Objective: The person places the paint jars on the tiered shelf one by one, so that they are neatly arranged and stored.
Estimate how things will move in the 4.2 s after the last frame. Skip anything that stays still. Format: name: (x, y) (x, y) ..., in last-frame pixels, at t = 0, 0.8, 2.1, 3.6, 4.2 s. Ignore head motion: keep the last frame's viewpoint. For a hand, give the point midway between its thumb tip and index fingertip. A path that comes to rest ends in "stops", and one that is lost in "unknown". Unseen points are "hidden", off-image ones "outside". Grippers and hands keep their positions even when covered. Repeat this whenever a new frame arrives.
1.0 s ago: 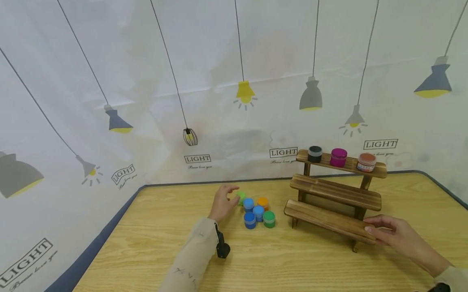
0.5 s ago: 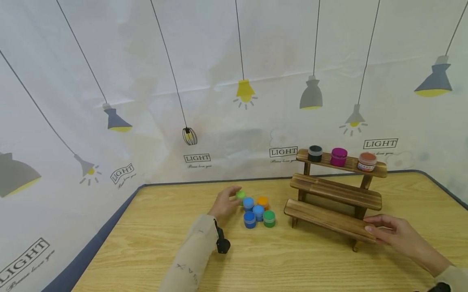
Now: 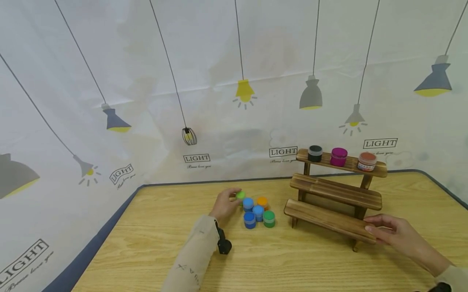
lime green paint jar: (241, 198) (234, 202) (234, 215) (243, 214) (286, 217)
left hand: (242, 192) (236, 197) (236, 209) (245, 208) (287, 213)

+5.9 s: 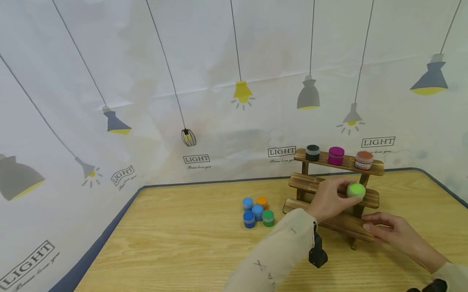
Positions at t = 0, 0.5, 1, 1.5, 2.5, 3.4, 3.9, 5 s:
dark blue paint jar: (249, 220) (249, 220) (249, 220) (249, 220) (249, 220) (249, 220) (249, 220) (252, 230)
left hand: (354, 188) (354, 185) (355, 185) (351, 184) (278, 197) (250, 209) (251, 212) (256, 221)

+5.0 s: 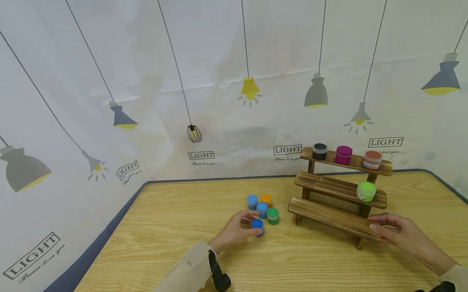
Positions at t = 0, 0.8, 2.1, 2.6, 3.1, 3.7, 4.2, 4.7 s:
dark blue paint jar: (257, 227) (267, 227) (328, 188) (336, 183) stops
left hand: (260, 219) (269, 222) (328, 185) (336, 179) (338, 179) (338, 179) (328, 175) (296, 188)

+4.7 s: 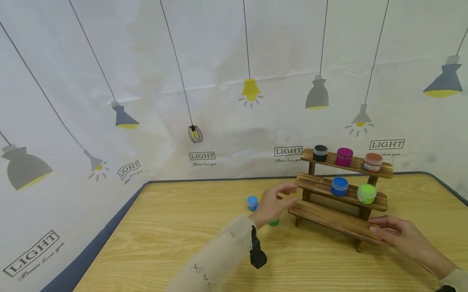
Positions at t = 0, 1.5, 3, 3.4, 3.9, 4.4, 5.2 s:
light blue paint jar: (252, 204) (253, 203) (249, 213) (249, 217) (250, 217) (249, 216) (278, 213)
left hand: (296, 190) (254, 197) (251, 208) (250, 212) (252, 212) (252, 209) (280, 206)

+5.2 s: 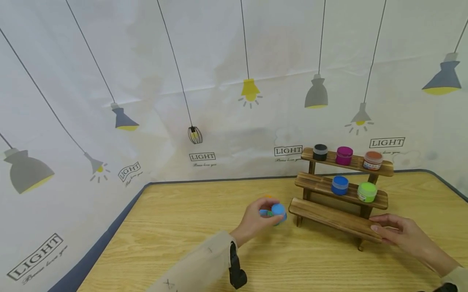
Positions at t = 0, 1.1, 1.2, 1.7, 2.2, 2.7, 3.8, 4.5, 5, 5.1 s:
light blue paint jar: (279, 213) (315, 177) stops
left hand: (280, 206) (315, 172) (315, 173) (315, 174) (312, 173) (296, 175) (265, 204) (264, 205) stops

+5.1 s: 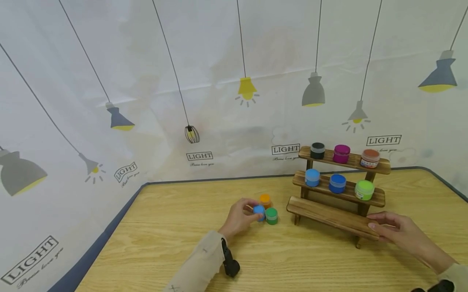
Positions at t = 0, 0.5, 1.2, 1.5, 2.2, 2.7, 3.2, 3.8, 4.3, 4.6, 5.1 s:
light blue paint jar: (259, 213) (257, 221) (257, 222) (258, 224) (285, 231) (318, 226) (348, 226) (354, 223) stops
left hand: (261, 207) (258, 214) (261, 216) (261, 218) (287, 224) (320, 221) (347, 220) (354, 216) (355, 215) (355, 214) (334, 212)

